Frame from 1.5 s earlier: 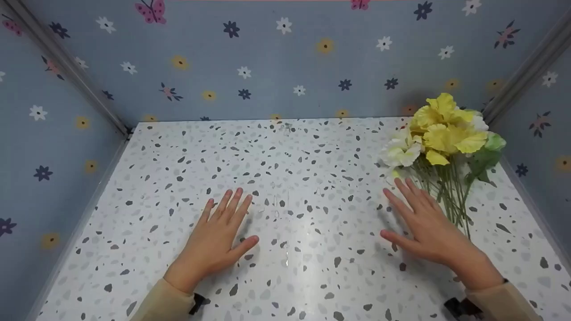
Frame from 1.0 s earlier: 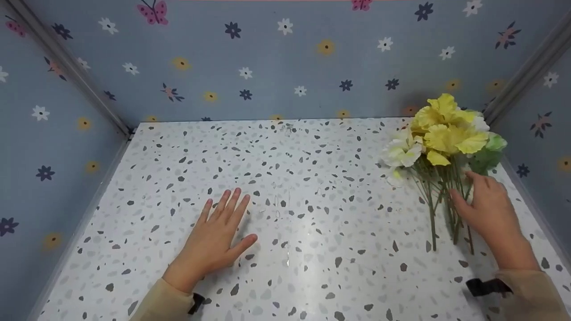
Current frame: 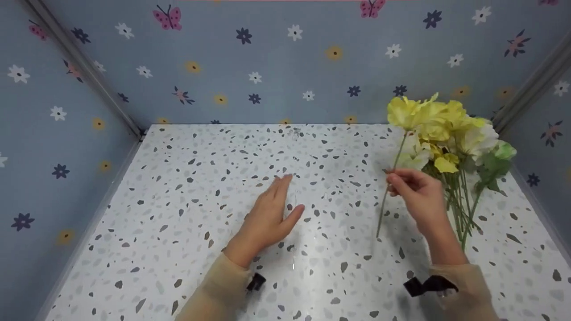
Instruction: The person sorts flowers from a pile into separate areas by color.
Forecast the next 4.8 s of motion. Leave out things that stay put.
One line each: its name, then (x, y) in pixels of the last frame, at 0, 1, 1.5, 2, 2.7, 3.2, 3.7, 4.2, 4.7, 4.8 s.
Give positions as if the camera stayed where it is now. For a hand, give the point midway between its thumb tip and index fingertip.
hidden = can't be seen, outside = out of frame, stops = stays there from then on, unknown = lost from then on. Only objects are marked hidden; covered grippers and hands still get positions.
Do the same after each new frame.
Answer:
yellow flower: (406, 134) (358, 141) (234, 126) (198, 137) (153, 152) stops
yellow flower: (451, 118) (451, 118) (451, 118) (451, 118) (455, 125) (456, 127) (456, 128) (459, 127) (469, 114) (457, 108)
left hand: (291, 187) (315, 214) (210, 189) unknown
right hand: (384, 171) (339, 176) (417, 181) (443, 195) (454, 196) (470, 200) (468, 204) (464, 205) (446, 184) (428, 181)

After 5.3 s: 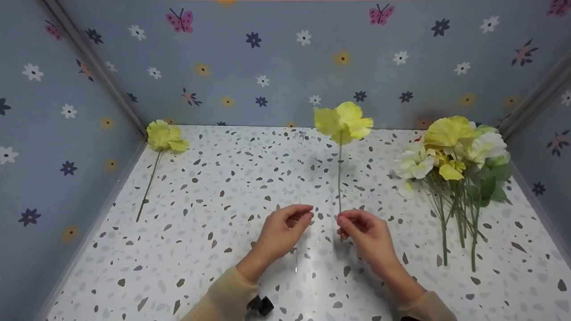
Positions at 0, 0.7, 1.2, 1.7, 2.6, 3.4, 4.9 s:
yellow flower: (341, 144) (314, 147) (307, 137) (238, 106) (163, 149) stops
green rose with leaves: (488, 183) (488, 183) (488, 183) (488, 183) (488, 183) (496, 190) (358, 168)
left hand: (305, 207) (310, 208) (301, 197) (218, 168) (139, 199) (139, 200) (316, 214)
right hand: (334, 214) (305, 233) (301, 220) (372, 190) (471, 205) (481, 212) (344, 193)

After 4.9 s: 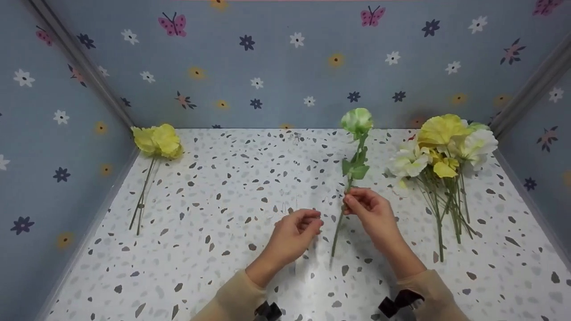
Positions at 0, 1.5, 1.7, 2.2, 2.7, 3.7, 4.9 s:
green rose with leaves: (354, 167) (266, 147) (238, 155) (215, 161) (204, 165) (212, 166) (212, 167)
yellow flower: (444, 167) (444, 167) (444, 167) (444, 167) (444, 167) (445, 168) (444, 140)
left hand: (314, 214) (245, 198) (220, 200) (193, 211) (187, 213) (191, 211) (195, 208)
right hand: (341, 193) (416, 182) (438, 188) (446, 196) (449, 200) (449, 199) (421, 173)

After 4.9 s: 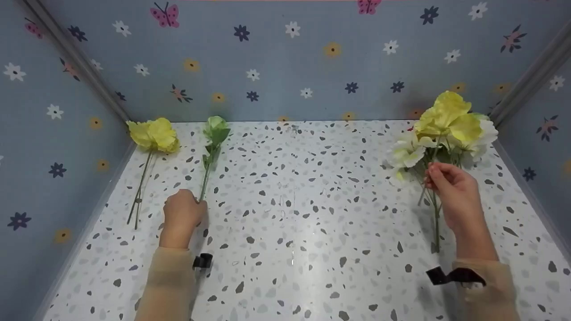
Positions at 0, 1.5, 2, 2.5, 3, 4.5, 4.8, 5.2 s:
yellow flower: (442, 130) (351, 171) (239, 119) (151, 146) (150, 153) stops
yellow flower: (444, 125) (444, 125) (444, 125) (444, 125) (444, 125) (452, 125) (483, 105) (421, 97)
left hand: (192, 202) (307, 223) (223, 177) (146, 193) (133, 205) (139, 196) (168, 174) (243, 175)
right hand: (418, 164) (326, 197) (396, 172) (456, 181) (452, 188) (454, 180) (452, 163) (393, 166)

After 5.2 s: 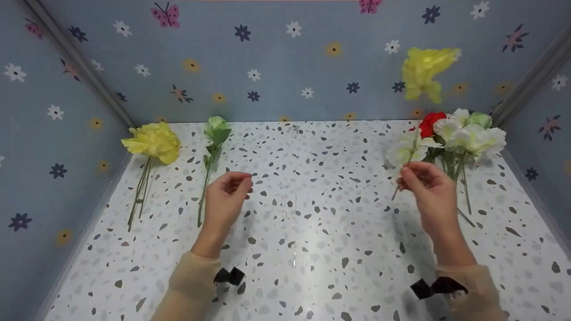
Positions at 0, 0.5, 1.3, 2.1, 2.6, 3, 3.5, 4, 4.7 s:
yellow flower: (153, 154) (153, 154) (153, 154) (153, 154) (153, 154) (153, 154) (153, 154) (153, 154) (172, 157)
yellow flower: (423, 96) (366, 137) (354, 144) (306, 121) (164, 108) (155, 131) (155, 135) (172, 137) (172, 137)
left hand: (244, 175) (308, 217) (318, 229) (275, 198) (166, 168) (142, 186) (124, 193) (131, 192) (146, 201)
right hand: (395, 166) (327, 202) (332, 195) (365, 179) (448, 177) (448, 188) stops

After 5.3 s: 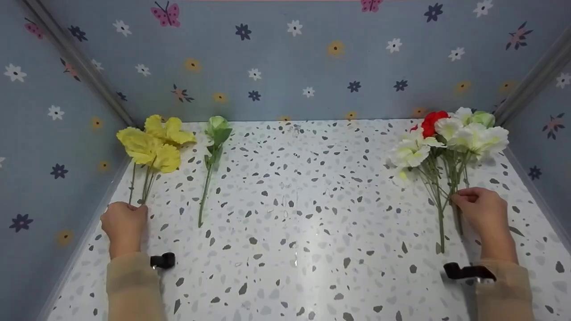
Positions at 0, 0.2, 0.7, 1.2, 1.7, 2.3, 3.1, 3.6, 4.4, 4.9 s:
white flower: (474, 141) (474, 141) (480, 141) (488, 142) (491, 111) (413, 115) (358, 149) (358, 154) (272, 122) (268, 142)
red rose with leaves: (435, 123) (435, 123) (435, 123) (440, 119) (449, 103) (454, 129) stops
left hand: (135, 208) (136, 206) (150, 185) (184, 175) (191, 177) (263, 187) (325, 228) (323, 222) (262, 180) (256, 181)
right hand: (448, 190) (447, 190) (452, 182) (458, 173) (460, 170) (381, 176) (326, 204) (323, 207) (430, 175) (432, 184)

